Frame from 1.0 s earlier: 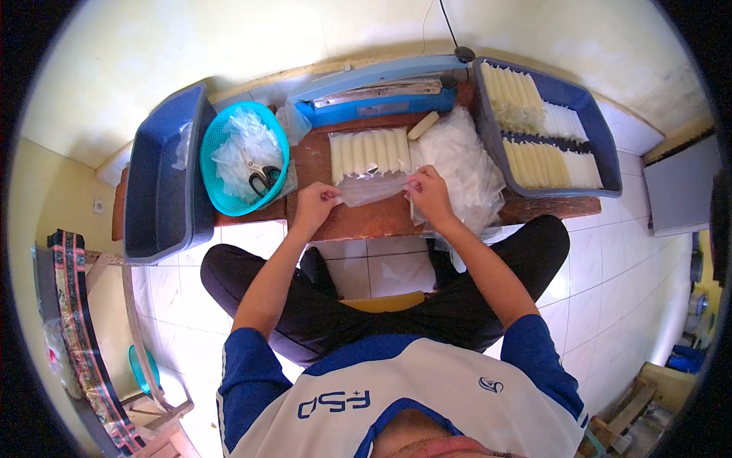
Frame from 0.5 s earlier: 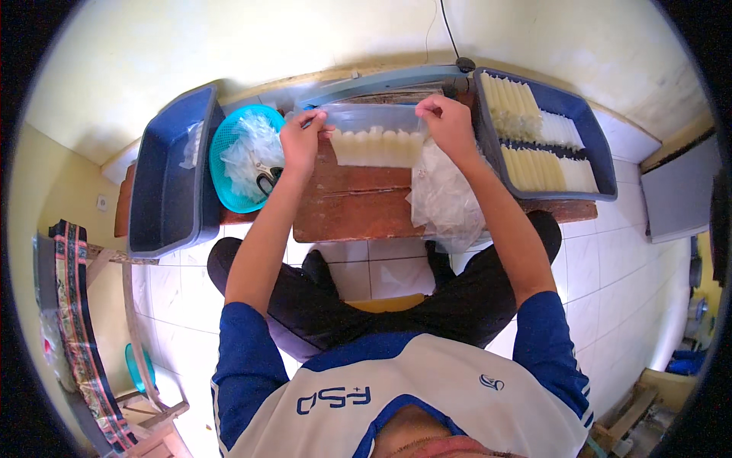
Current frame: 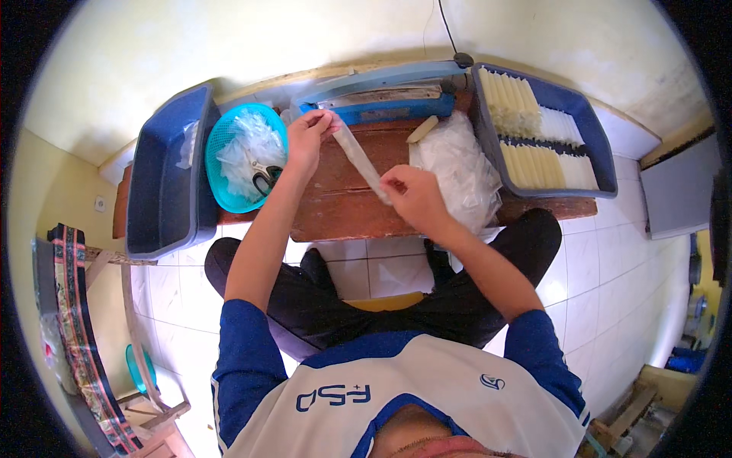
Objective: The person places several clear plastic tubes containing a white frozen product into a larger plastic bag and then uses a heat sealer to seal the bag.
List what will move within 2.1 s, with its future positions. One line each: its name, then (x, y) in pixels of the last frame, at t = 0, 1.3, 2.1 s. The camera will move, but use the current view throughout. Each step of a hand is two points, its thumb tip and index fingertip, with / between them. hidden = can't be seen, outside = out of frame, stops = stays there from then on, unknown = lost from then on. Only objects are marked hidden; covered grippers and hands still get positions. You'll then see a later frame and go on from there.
clear plastic bag filled with pale frozen tubes: (361, 160) (364, 175) (368, 179)
left hand: (328, 114)/(332, 114) (341, 194)/(327, 193) (349, 198)/(333, 202)
right hand: (386, 184)/(388, 180) (380, 164)/(380, 158) (332, 171)/(318, 169)

